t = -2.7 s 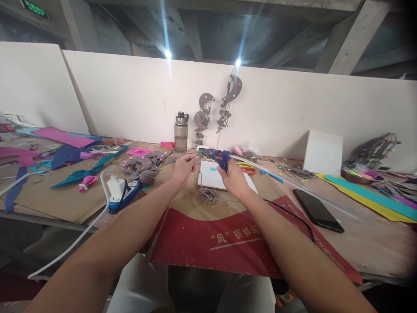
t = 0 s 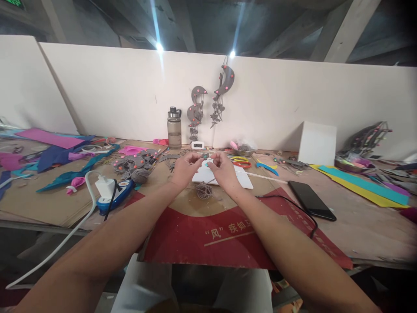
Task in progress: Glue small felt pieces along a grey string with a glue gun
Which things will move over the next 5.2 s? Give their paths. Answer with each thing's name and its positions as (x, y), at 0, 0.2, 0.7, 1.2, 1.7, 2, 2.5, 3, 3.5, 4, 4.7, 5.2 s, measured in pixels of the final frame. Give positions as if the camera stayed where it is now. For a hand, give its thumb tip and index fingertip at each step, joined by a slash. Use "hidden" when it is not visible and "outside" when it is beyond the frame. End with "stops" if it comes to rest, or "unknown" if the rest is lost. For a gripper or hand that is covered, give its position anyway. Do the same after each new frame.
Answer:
small grey and teal felt star: (205, 156) (209, 158) (209, 160) (209, 161) (209, 162) (210, 163) (206, 163) (206, 161) (211, 163) (208, 163) (201, 160) (184, 150)
left hand: (204, 160)/(203, 160) (207, 161)/(205, 162) (208, 162)/(207, 163) (208, 164)/(206, 166) (208, 165)/(208, 166) (210, 166)/(210, 165) (204, 165)/(203, 166) (203, 164)/(203, 164) (210, 163)/(210, 163) (206, 167)/(208, 167) (197, 163)/(199, 163) (184, 150)/(184, 150)
right hand: (209, 163)/(212, 159) (214, 160)/(213, 160) (214, 159)/(214, 161) (213, 160)/(213, 162) (213, 160)/(211, 161) (213, 162)/(211, 163) (211, 161)/(208, 159) (210, 162)/(209, 162) (215, 161)/(215, 162) (211, 165)/(210, 166) (208, 165)/(207, 161) (199, 170)/(197, 171)

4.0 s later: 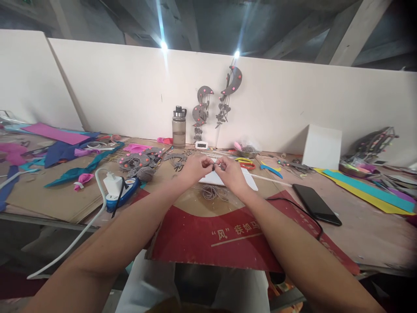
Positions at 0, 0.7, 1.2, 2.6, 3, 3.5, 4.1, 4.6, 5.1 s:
blue hot glue gun: hidden hidden (234, 176) (229, 167) (225, 150) (217, 154) stops
small grey and teal felt star: (214, 163) (207, 160) (190, 150) (190, 145) (192, 148) (195, 152) stops
left hand: (212, 168)/(215, 168) (204, 163)/(205, 163) (191, 150)/(191, 150) (190, 146)/(188, 148) (192, 149)/(190, 150) (194, 151)/(193, 152) stops
right hand: (217, 166)/(216, 167) (214, 166)/(213, 162) (206, 170)/(203, 171) (233, 175)/(235, 173) (220, 162)/(226, 150) (215, 165)/(216, 157) (215, 165)/(216, 153) (215, 165)/(216, 157) (214, 166)/(215, 157)

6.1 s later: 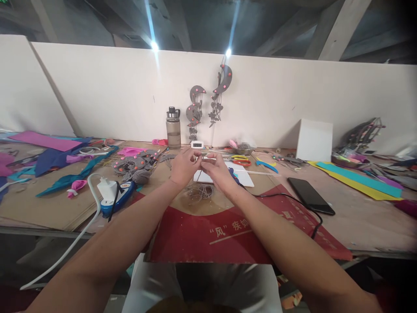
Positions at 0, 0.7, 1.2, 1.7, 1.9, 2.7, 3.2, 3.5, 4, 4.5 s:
blue hot glue gun: (233, 175) (233, 175) (233, 175) (233, 175) (233, 175) (233, 175) (233, 175) (221, 170) (226, 158) (215, 148)
small grey and teal felt star: (199, 156) (206, 159) (210, 160) (210, 164) (207, 162) (172, 147) (181, 145) (184, 145) (186, 147) (189, 149)
left hand: (201, 158)/(202, 157) (202, 160)/(203, 162) (210, 162)/(209, 164) (208, 166)/(211, 167) (204, 164)/(206, 163) (172, 148)/(172, 150) (180, 147)/(181, 148) (184, 147)/(184, 148) (187, 149)/(186, 151) (189, 151)/(187, 153)

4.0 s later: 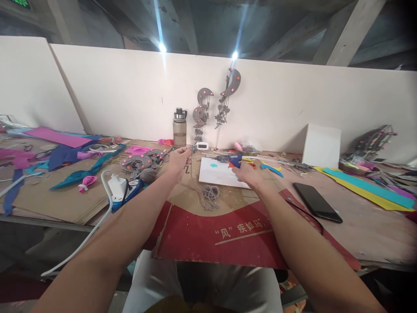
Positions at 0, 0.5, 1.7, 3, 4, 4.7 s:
blue hot glue gun: (233, 160) (223, 150) (217, 155) (232, 168) hidden hidden
small grey and teal felt star: (194, 148) (196, 150) (198, 153) (202, 151) (216, 156) (219, 159)
left hand: (194, 150)/(192, 152) (197, 151)/(194, 153) (202, 153)/(198, 156) (204, 153)/(201, 155) (216, 160)/(214, 159) (219, 164)/(217, 161)
right hand: (233, 170)/(235, 169) (221, 163)/(222, 155) (219, 167)/(219, 156) (232, 174)/(237, 176) (219, 160)/(220, 163) (223, 158)/(222, 163)

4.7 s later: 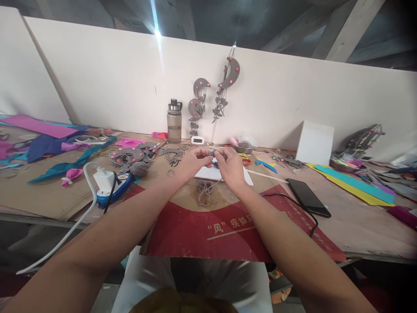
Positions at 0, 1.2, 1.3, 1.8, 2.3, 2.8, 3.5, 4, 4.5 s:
small grey and teal felt star: (213, 153) (214, 155) (214, 156) (210, 158) (205, 153) (182, 142) (159, 136) (169, 134) (158, 129)
grey string: (206, 190) (206, 190) (207, 190) (206, 190) (205, 192) (206, 187) (176, 181) (208, 191) (203, 189)
left hand: (213, 159)/(211, 156) (214, 157)/(213, 158) (213, 158)/(213, 158) (209, 161)/(208, 160) (204, 155)/(203, 155) (181, 143)/(181, 143) (161, 136)/(159, 140) (170, 132)/(167, 136) (161, 130)/(156, 135)
right hand: (218, 152)/(216, 157) (218, 152)/(216, 154) (219, 153)/(217, 156) (214, 156)/(214, 154) (212, 159)/(212, 158) (206, 162)/(202, 165) (190, 195)/(180, 196) (201, 188)/(207, 198) (220, 172)/(226, 184)

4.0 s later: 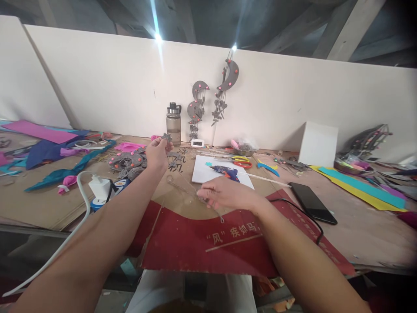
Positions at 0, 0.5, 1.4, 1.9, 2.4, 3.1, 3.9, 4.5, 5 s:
blue hot glue gun: (227, 172) (227, 172) (221, 148) (212, 153) (213, 153) (213, 153) hidden hidden hidden
small grey and teal felt star: (167, 138) (156, 134) (182, 145) (188, 148) (191, 150) (192, 150) (196, 148) (210, 158) (212, 159)
left hand: (168, 137)/(165, 141) (159, 135)/(153, 140) (184, 145)/(179, 148) (189, 149)/(187, 150) (193, 150)/(191, 153) (194, 150)/(191, 153) (195, 152)/(195, 151) (208, 160)/(207, 160) (213, 162)/(211, 164)
right hand: (199, 196)/(205, 206) (219, 178)/(226, 190) (223, 159)/(228, 153) (212, 166)/(212, 155) (215, 165)/(213, 154) (214, 165)/(215, 151) unknown

